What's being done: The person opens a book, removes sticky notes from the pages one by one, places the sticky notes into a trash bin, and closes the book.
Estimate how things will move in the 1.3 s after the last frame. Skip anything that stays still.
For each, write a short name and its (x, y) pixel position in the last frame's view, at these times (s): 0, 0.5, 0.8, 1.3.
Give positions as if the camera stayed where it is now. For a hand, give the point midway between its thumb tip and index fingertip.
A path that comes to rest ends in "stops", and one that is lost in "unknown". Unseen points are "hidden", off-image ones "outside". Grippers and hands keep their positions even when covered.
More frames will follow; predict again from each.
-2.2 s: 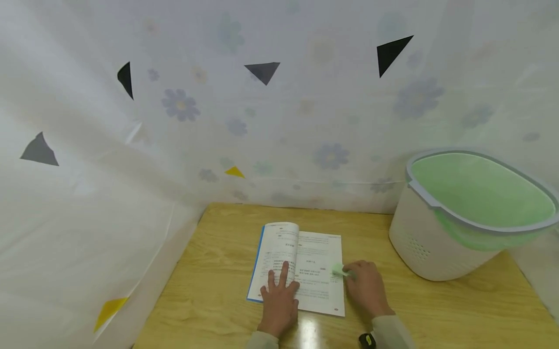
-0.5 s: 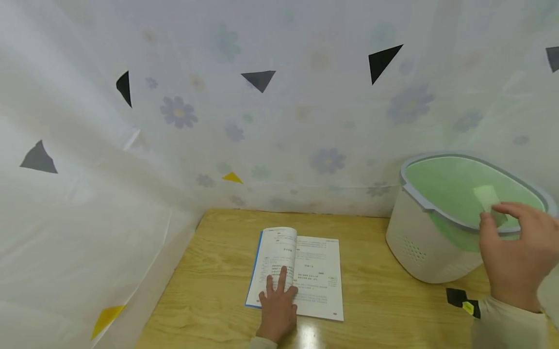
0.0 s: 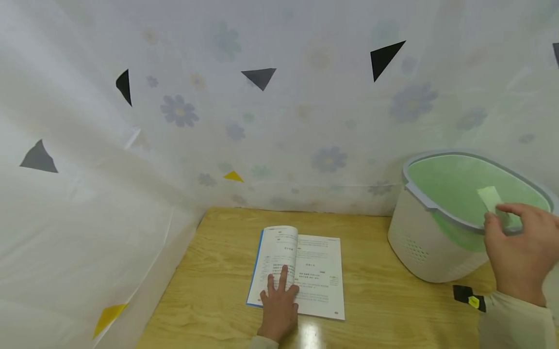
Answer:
left hand: (300, 298) (300, 298) (299, 299) (299, 287)
right hand: (506, 206) (500, 207) (499, 207) (460, 222)

